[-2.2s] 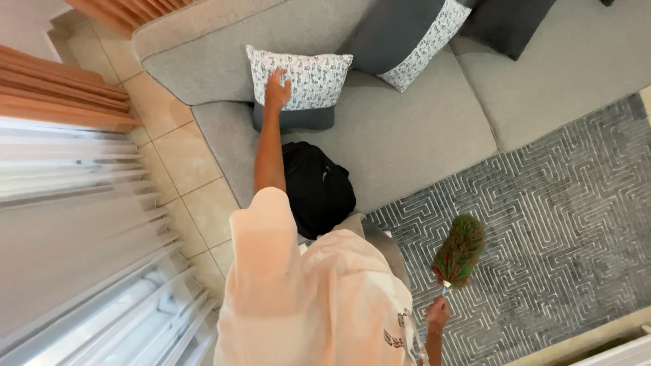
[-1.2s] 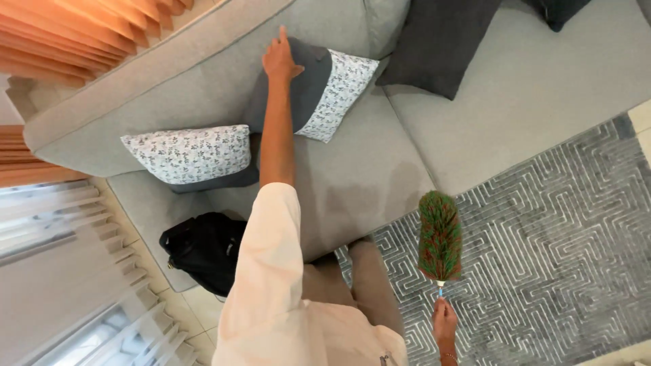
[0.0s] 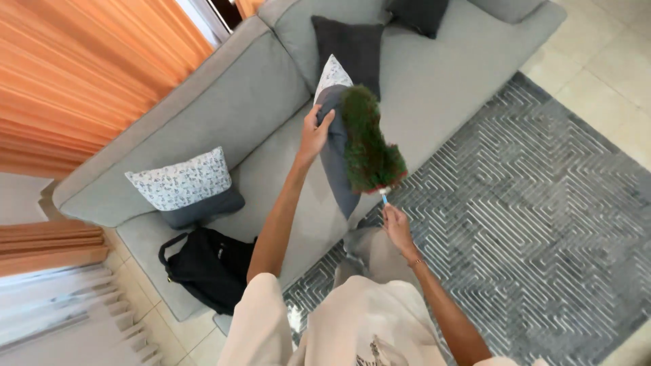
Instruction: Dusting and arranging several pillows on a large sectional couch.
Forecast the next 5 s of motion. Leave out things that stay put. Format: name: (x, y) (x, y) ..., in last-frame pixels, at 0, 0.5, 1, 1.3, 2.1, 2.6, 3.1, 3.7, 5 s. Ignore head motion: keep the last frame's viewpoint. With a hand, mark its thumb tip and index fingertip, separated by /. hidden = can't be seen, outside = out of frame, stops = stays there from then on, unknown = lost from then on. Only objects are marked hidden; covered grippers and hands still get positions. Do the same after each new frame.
green and red duster with blue handle: (370, 153) (429, 206) (424, 269) (437, 280) (426, 271) (434, 246) (510, 209) (596, 212) (540, 197)
gray and white floral pillow: (336, 137) (398, 237) (409, 253) (403, 260) (393, 258) (408, 248) (461, 185) (508, 195) (469, 187)
left hand: (335, 111)/(331, 108) (388, 172)/(392, 178) (416, 272)/(412, 255) (401, 273)/(389, 262) (388, 273)/(375, 278) (417, 245)/(406, 251) (481, 181)/(468, 170) (505, 152)/(510, 150) (433, 163)/(438, 154)
right hand: (387, 204)/(384, 217) (444, 258)/(436, 265) (441, 291)/(444, 305) (444, 290)/(444, 304) (445, 295)/(444, 307) (450, 286)/(450, 297) (496, 259)/(488, 265) (545, 278)/(533, 283) (518, 242)/(505, 253)

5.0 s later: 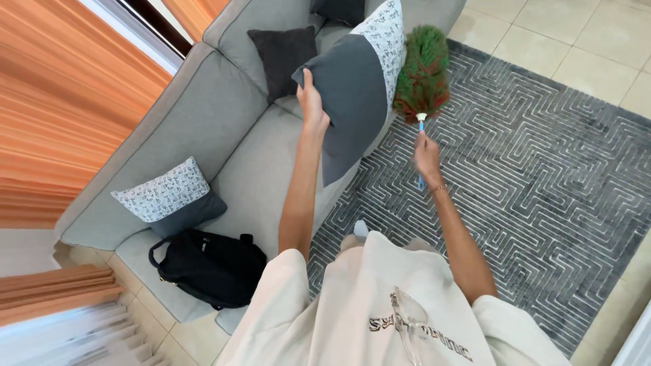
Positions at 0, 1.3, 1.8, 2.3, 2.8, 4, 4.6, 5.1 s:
green and red duster with blue handle: (422, 83) (381, 103) (370, 87) (357, 92) (349, 98) (370, 86) (407, 73) (407, 100)
gray and white floral pillow: (354, 89) (319, 88) (325, 102) (328, 118) (310, 98) hidden hidden hidden
left hand: (305, 70)/(314, 65) (254, 96)/(264, 87) (279, 85)/(283, 82) (292, 74)/(299, 68) (265, 55)/(269, 49) unknown
right hand: (420, 131)/(416, 146) (382, 148)/(377, 163) (374, 144)/(371, 162) (367, 155)/(365, 172) (369, 157)/(370, 171) (374, 147)/(369, 163) (396, 132)/(388, 148) (404, 140)/(398, 157)

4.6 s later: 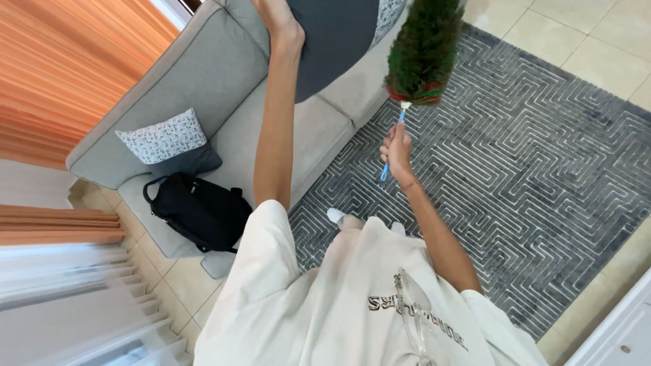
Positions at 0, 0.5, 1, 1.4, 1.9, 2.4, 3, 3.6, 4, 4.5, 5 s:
green and red duster with blue handle: (421, 59) (419, 88) (407, 77) (396, 97) (407, 100) (410, 108) (373, 101) (359, 95) (316, 123) (324, 123) (313, 116)
gray and white floral pillow: hidden hidden (335, 128) (344, 141) (346, 151) (327, 151) (313, 124) (336, 192) (321, 208) (305, 161) (283, 138)
right hand: (403, 120)/(393, 136) (410, 129)/(402, 146) (399, 139)/(389, 149) (391, 155)/(377, 157) (401, 155)/(390, 157) (397, 164)/(389, 179) (370, 171)/(363, 186) (362, 158)/(361, 161) (338, 177)/(339, 184) (346, 182)/(346, 196) (336, 177)/(338, 188)

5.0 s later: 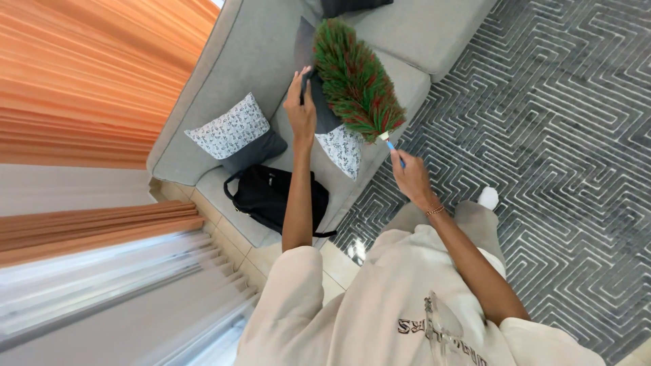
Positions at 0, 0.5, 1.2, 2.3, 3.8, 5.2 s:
green and red duster with blue handle: (360, 87) (357, 89) (359, 81) (387, 77) (348, 101) (384, 59)
gray and white floral pillow: (331, 117) (341, 138) (331, 122) (330, 119) (327, 117) (341, 111)
left hand: (306, 82)/(303, 69) (298, 89)/(302, 79) (283, 78)/(290, 69) (273, 90)/(283, 83) (264, 65)/(272, 55) (274, 57)/(285, 48)
right hand: (392, 152)/(395, 162) (388, 149)/(388, 146) (391, 147)/(390, 137) (413, 132)/(414, 122) (403, 152)/(398, 142) (413, 128)/(410, 115)

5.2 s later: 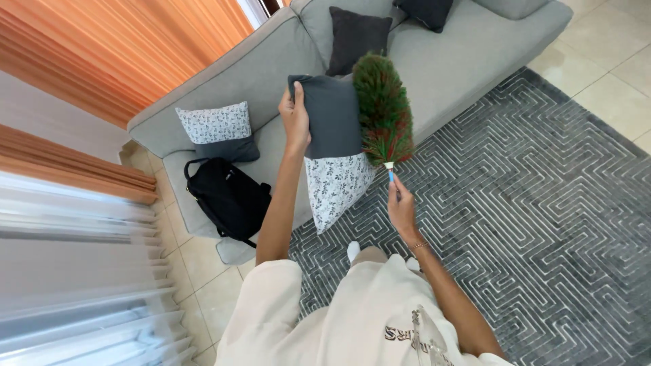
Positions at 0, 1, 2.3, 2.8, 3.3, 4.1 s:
green and red duster with blue handle: (384, 120) (394, 126) (402, 127) (342, 137) (364, 128) (404, 129)
gray and white floral pillow: (336, 147) (341, 108) (335, 117) (304, 100) (310, 102) (328, 123)
left hand: (296, 82)/(308, 79) (306, 46)/(318, 38) (275, 40)/(288, 30) (267, 44)/(268, 33) (257, 41)/(269, 31) (260, 56)/(273, 51)
right hand: (390, 184)/(391, 172) (398, 192)/(399, 180) (402, 190)/(396, 180) (374, 199)/(374, 187) (379, 194)/(379, 180) (405, 186)/(405, 176)

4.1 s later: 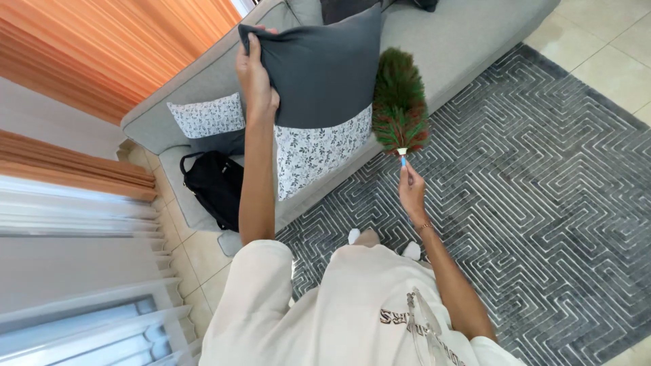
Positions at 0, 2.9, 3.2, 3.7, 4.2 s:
green and red duster with blue handle: (400, 110) (413, 102) (390, 124) (400, 95) (416, 123)
gray and white floral pillow: (321, 104) hidden (326, 82) (298, 97) (277, 119)
right hand: (402, 168)/(402, 158) (402, 168)/(395, 177) (386, 178)/(380, 187) (394, 163)/(388, 172) (413, 182)/(408, 190)

